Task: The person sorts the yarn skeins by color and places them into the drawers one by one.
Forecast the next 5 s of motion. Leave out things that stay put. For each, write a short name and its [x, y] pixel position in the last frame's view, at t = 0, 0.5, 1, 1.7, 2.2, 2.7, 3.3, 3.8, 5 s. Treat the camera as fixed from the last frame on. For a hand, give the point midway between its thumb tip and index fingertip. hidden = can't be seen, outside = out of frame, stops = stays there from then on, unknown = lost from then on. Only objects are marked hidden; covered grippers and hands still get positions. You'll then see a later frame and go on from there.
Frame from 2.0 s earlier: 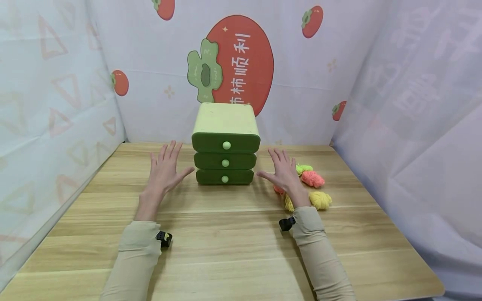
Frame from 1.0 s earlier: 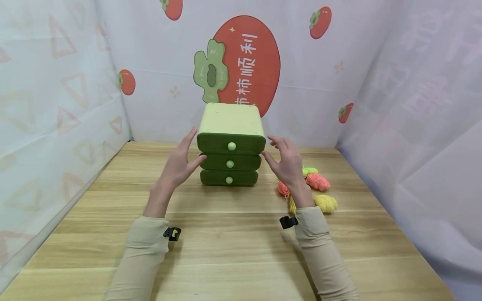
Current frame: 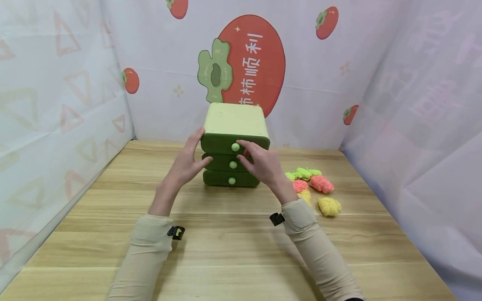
top green drawer: [235, 145] [235, 145] [235, 145] [236, 150] [235, 155] stops
right hand: [237, 150] [234, 148] [234, 148] [235, 154] [236, 161] [235, 164] [235, 166] [251, 165] [282, 184]

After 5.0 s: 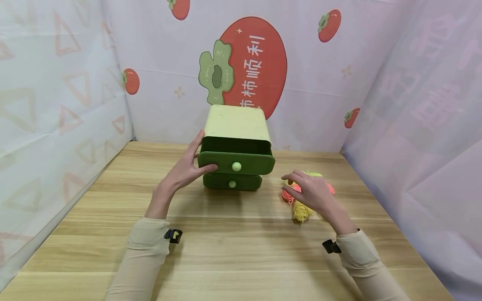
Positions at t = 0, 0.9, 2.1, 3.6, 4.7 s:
yellow yarn skein: [301, 211] [304, 209] [304, 202] [267, 144] [226, 141]
right hand: [284, 187] [302, 209] [306, 202] [271, 145] [229, 141]

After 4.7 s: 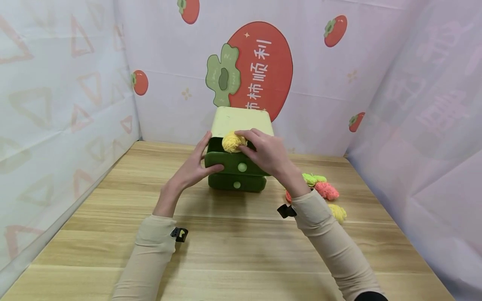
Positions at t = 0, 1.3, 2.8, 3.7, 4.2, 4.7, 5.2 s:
yellow yarn skein: [233, 142] [227, 151] stops
right hand: [236, 142] [252, 146] [305, 173] [320, 197] [328, 208] [330, 214] [331, 211]

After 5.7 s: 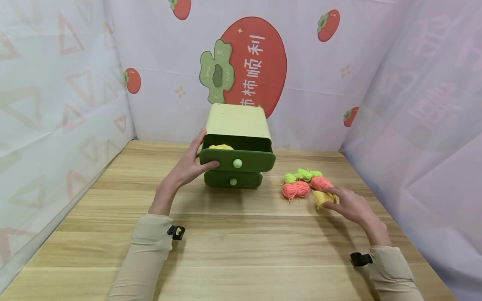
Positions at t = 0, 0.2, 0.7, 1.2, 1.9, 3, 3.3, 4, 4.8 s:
yellow yarn skein: [325, 199] [323, 195] [318, 186] [307, 174] [291, 154] [257, 137] [252, 145] stops
right hand: [323, 198] [322, 195] [319, 187] [310, 176] [292, 157] [259, 137] [257, 139] [253, 149] [236, 163]

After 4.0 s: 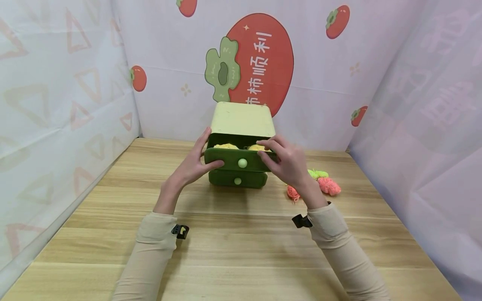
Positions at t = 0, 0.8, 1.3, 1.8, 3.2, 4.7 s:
top green drawer: [242, 159] [242, 156] [242, 150] [242, 146] stops
right hand: [258, 149] [241, 163] [241, 156] [241, 151] [241, 165] [240, 177]

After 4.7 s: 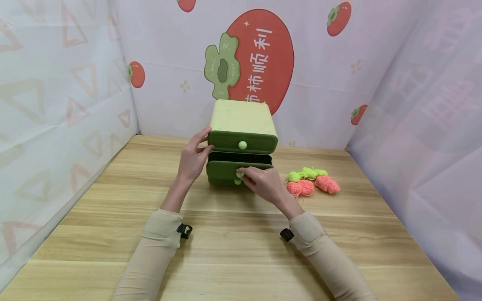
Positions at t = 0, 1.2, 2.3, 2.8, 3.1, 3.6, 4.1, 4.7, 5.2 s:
right hand: [239, 176] [240, 190] [252, 188] [276, 173] [286, 172] [291, 179] [295, 184] [297, 191] [297, 189]

